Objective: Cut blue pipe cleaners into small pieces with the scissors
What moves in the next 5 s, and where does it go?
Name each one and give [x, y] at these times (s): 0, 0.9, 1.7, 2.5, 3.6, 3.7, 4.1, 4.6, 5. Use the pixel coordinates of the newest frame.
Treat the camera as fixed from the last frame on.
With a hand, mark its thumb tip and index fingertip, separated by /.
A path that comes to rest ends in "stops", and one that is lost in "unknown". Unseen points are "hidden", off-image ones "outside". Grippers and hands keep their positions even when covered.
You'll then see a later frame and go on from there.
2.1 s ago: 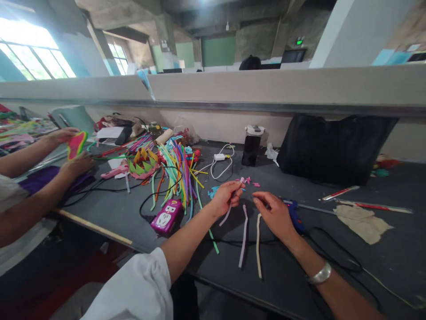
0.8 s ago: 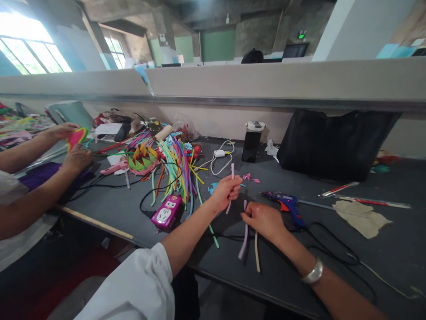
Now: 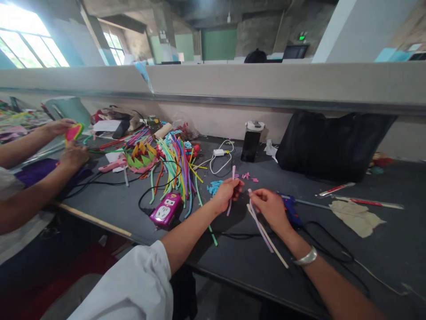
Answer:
light pink pipe cleaner with decorated tip: [232, 191] [241, 202] [231, 183] [238, 194] [242, 196] [241, 196] [241, 197] [231, 190] [231, 194]
lilac pipe cleaner: [260, 225] [238, 212] [284, 232] [247, 213] [261, 211] [262, 211] [266, 206] [246, 221] [246, 225]
beige pipe cleaner: [268, 238] [260, 243] [260, 243] [246, 213] [263, 193] [263, 193] [266, 193] [238, 213] [233, 215]
left hand: [241, 181]/[244, 186] [261, 195]/[254, 201] [240, 177]/[238, 185] [255, 190]/[250, 192] [263, 200]/[257, 204] [262, 200]/[256, 204] [263, 204]/[255, 206] [240, 176]/[245, 180] [242, 179]/[244, 183]
right hand: [250, 194]/[251, 199] [258, 190]/[256, 194] [257, 193]/[262, 201] [251, 182]/[252, 187] [277, 178]/[275, 184] [277, 178]/[275, 184] [283, 176]/[282, 182] [251, 186]/[252, 192] [246, 192]/[245, 197]

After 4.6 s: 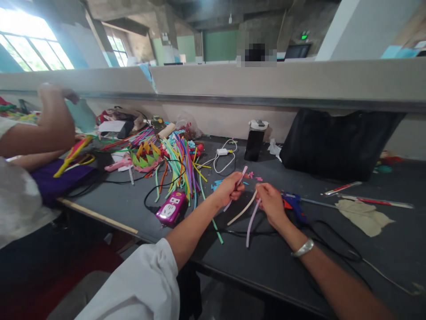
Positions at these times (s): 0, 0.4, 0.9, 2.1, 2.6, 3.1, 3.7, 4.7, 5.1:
light pink pipe cleaner with decorated tip: [236, 188] [236, 192] [227, 188] [230, 186] [235, 201] [238, 191] [235, 193] stops
beige pipe cleaner: [244, 211] [239, 213] [235, 211] stops
blue hot glue gun: [292, 204] [292, 204] [292, 204] [292, 204] [292, 204] [292, 204] [292, 204] [290, 201] [307, 181]
left hand: [245, 174]/[249, 178] [247, 177]/[249, 181] [234, 172]/[236, 174] [241, 170]/[240, 172] [258, 184]/[254, 189] [249, 174]/[249, 179] [243, 173]/[242, 178] [245, 176]/[243, 180] [246, 176]/[244, 180]
right hand: [256, 184]/[257, 190] [250, 190]/[250, 195] [253, 193]/[257, 199] [257, 185]/[257, 187] [260, 186]/[255, 185] [267, 182]/[262, 178] [262, 184]/[258, 182] [289, 209]/[297, 211] [302, 193]/[298, 189]

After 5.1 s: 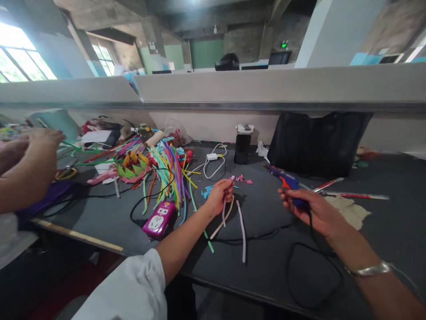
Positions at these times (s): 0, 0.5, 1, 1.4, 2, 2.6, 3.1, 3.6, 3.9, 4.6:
blue hot glue gun: [289, 184] [293, 177] [269, 189] [268, 189] [262, 191] [261, 192] [262, 191] [265, 188] stops
right hand: [287, 195]/[284, 191] [282, 182]/[276, 178] [260, 195]/[257, 195] [257, 195]/[256, 194] [260, 195]/[254, 197] [256, 196]/[253, 198] [259, 193]/[255, 197] [265, 188]/[258, 196] [266, 187]/[259, 196] [265, 188]/[261, 190]

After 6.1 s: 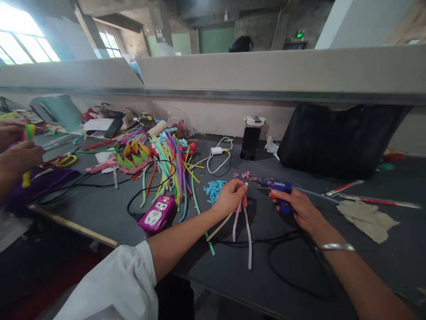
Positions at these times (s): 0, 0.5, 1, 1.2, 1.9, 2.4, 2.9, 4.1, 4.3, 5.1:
light pink pipe cleaner with decorated tip: [238, 212] [226, 217] [224, 212] [224, 212] [224, 212] [225, 217] [231, 223] [240, 219] stops
left hand: [248, 186]/[246, 189] [244, 192]/[244, 185] [237, 190]/[239, 181] [238, 191]/[239, 182] [237, 191]/[238, 183] [239, 193]/[240, 186] [239, 197]/[242, 189] [221, 185]/[222, 185] [213, 189]/[213, 181] [206, 203]/[206, 199]
right hand: [271, 192]/[272, 190] [278, 204]/[278, 195] [279, 202]/[278, 198] [277, 200]/[277, 197] [279, 203]/[288, 204] [284, 193]/[288, 196] [267, 197]/[265, 197] [261, 202]/[257, 199] stops

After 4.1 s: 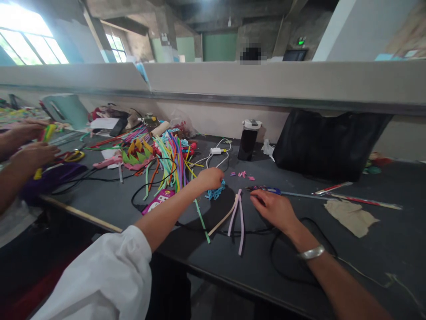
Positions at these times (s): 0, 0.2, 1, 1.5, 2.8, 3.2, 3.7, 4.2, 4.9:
left hand: [218, 181]/[220, 182] [211, 185]/[211, 178] [204, 197]/[204, 194] [203, 184]/[204, 185] [208, 177]/[211, 177] [205, 175]/[209, 173] [198, 176]/[200, 176] [197, 176]/[198, 177] [195, 166]/[199, 163]

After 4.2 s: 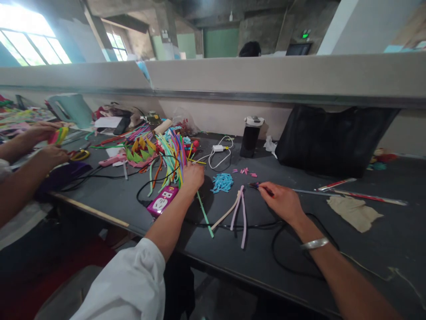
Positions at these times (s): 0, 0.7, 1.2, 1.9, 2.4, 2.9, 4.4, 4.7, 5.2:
bunch of multicolored pipe cleaners: [182, 160] [182, 162] [182, 166] [205, 183] [197, 179] [209, 172] [193, 173] [203, 182] [203, 187]
yellow pipe cleaner: hidden hidden hidden hidden [202, 161] [231, 210] [232, 178] [224, 180] [226, 191]
left hand: [199, 173]/[200, 174] [197, 163]/[201, 160] [191, 171]/[194, 174] [215, 170]/[220, 168] [194, 160]/[196, 160] [212, 190]/[225, 185] [203, 162]/[202, 155] [211, 173]/[207, 161] [207, 172]/[207, 165]
right hand: [262, 189]/[260, 188] [257, 194]/[253, 192] [258, 193]/[254, 192] [247, 205]/[243, 201] [243, 201]/[240, 196] [214, 187]/[215, 191] [222, 171]/[224, 177] [210, 176]/[216, 179] [218, 188]/[218, 185]

